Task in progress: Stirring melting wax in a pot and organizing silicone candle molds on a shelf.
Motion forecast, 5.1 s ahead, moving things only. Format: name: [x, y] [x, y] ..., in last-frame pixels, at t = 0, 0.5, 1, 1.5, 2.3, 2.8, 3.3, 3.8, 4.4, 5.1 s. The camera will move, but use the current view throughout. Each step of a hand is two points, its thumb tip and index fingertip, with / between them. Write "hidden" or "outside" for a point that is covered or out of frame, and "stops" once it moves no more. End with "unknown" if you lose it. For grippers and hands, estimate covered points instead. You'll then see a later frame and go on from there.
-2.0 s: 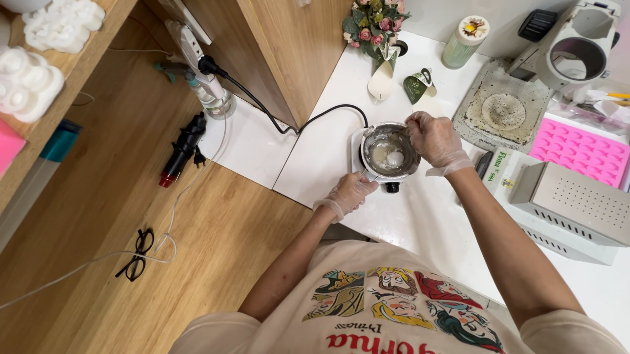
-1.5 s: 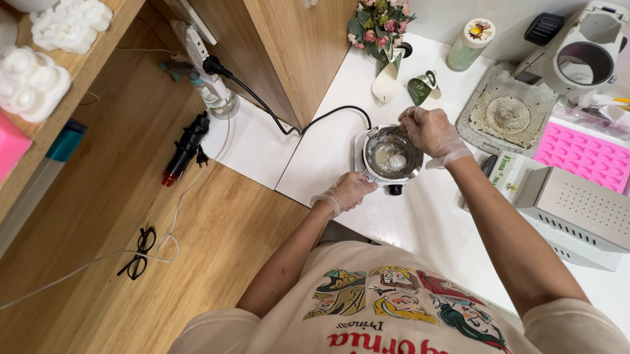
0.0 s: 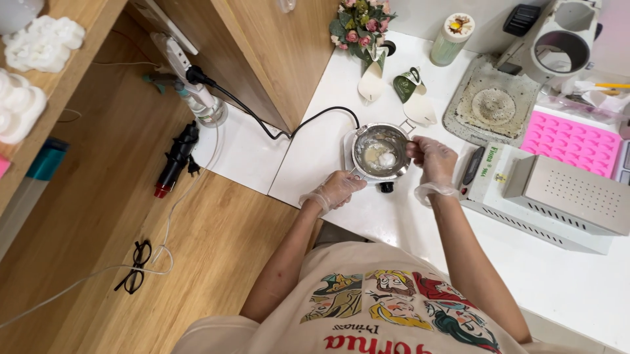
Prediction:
small gold stirring spoon: [406, 146] [393, 148] [391, 150] [389, 150] [405, 144] [396, 158] [401, 164] [401, 168] [403, 170] [412, 161]
left hand: [366, 182]/[359, 187] [367, 182]/[358, 187] [368, 183]/[359, 187] [367, 182]/[357, 188] [365, 185]/[355, 189] [358, 195]/[342, 172] [356, 202]/[342, 182] stops
right hand: [422, 141]/[413, 140] [406, 137]/[399, 137] [402, 138]/[396, 139] [397, 137]/[392, 141] [419, 143]/[416, 144] [405, 160]/[403, 157] [410, 166]/[411, 162] [409, 162]/[408, 157] [411, 174]/[410, 169] [427, 159]/[423, 159]

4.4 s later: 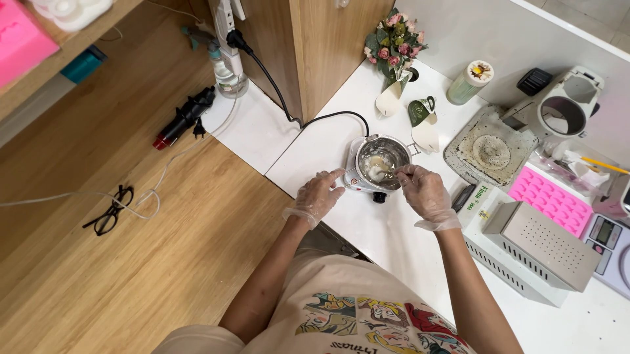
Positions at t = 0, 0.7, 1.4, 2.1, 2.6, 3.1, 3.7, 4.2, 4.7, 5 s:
small gold stirring spoon: [392, 172] [401, 167] [397, 170] [394, 176] [394, 165] [386, 170] [379, 166] [398, 164] [392, 166] [383, 162]
right hand: [399, 176]/[398, 174] [414, 167]/[411, 168] [408, 165]/[404, 164] [413, 171]/[405, 171] [406, 166]/[401, 165] [394, 171]/[394, 172] [384, 170]/[385, 171] [407, 163]/[407, 169] [404, 167]/[401, 167] [388, 160]/[387, 162]

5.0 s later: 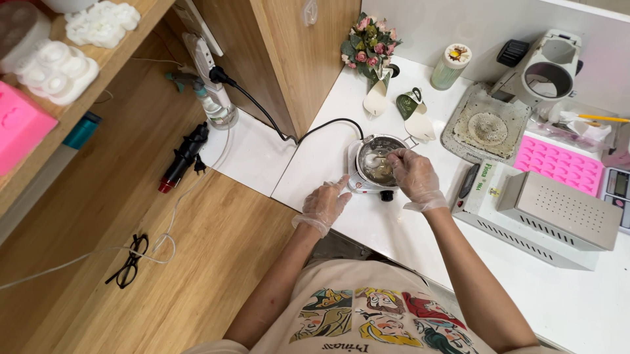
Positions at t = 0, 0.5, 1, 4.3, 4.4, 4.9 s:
small gold stirring spoon: [387, 159] [381, 164] [403, 161] hidden hidden hidden
right hand: [391, 158]/[391, 159] [385, 169]/[389, 171] [414, 157]/[412, 161] unknown

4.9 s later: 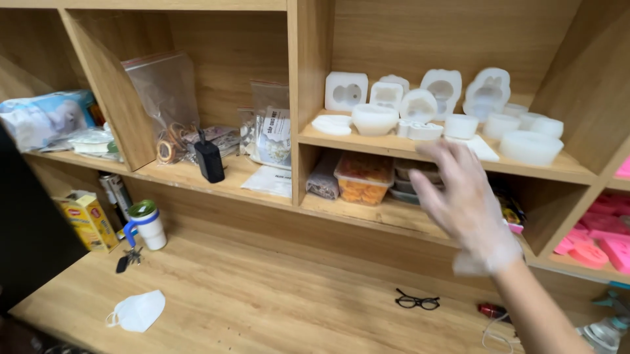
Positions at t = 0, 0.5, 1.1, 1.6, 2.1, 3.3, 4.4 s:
white heart-shaped silicone mold: [374, 119] [366, 111] [359, 114] [357, 114] [367, 113] stops
small round white silicone mold: [514, 110] [514, 110] [514, 110] [514, 110] [514, 110] [514, 110] [504, 100]
right hand: [415, 179]/[425, 149] [369, 128]/[377, 113] [393, 120]/[380, 108] [473, 93]/[475, 79] [505, 116]/[505, 108] [518, 131]/[526, 135] [521, 132]/[534, 135]

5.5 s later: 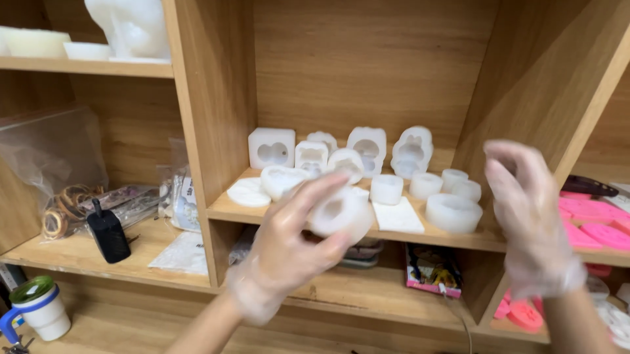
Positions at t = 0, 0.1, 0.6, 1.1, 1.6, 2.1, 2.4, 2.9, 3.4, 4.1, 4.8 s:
small round white silicone mold: [341, 215] [304, 263] outside outside outside outside hidden hidden hidden hidden hidden
small round white silicone mold: [454, 179] [454, 179] [448, 198] [439, 229] outside hidden hidden hidden hidden hidden hidden
left hand: [348, 234]/[343, 180] [303, 282]/[304, 227] [225, 353]/[234, 347] outside outside outside unknown
right hand: [488, 167]/[484, 153] [461, 159]/[460, 144] [436, 195]/[428, 186] [438, 250]/[456, 199] outside unknown

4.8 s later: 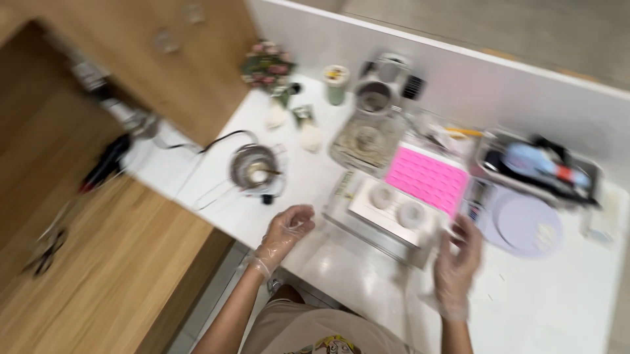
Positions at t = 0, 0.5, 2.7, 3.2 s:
left hand: [314, 228]/[312, 212] [147, 266]/[154, 253] [203, 192]/[211, 198] [27, 270]/[33, 257]
right hand: [442, 232]/[459, 217] [311, 225]/[309, 214] [319, 278]/[320, 268] [157, 271]/[150, 263]

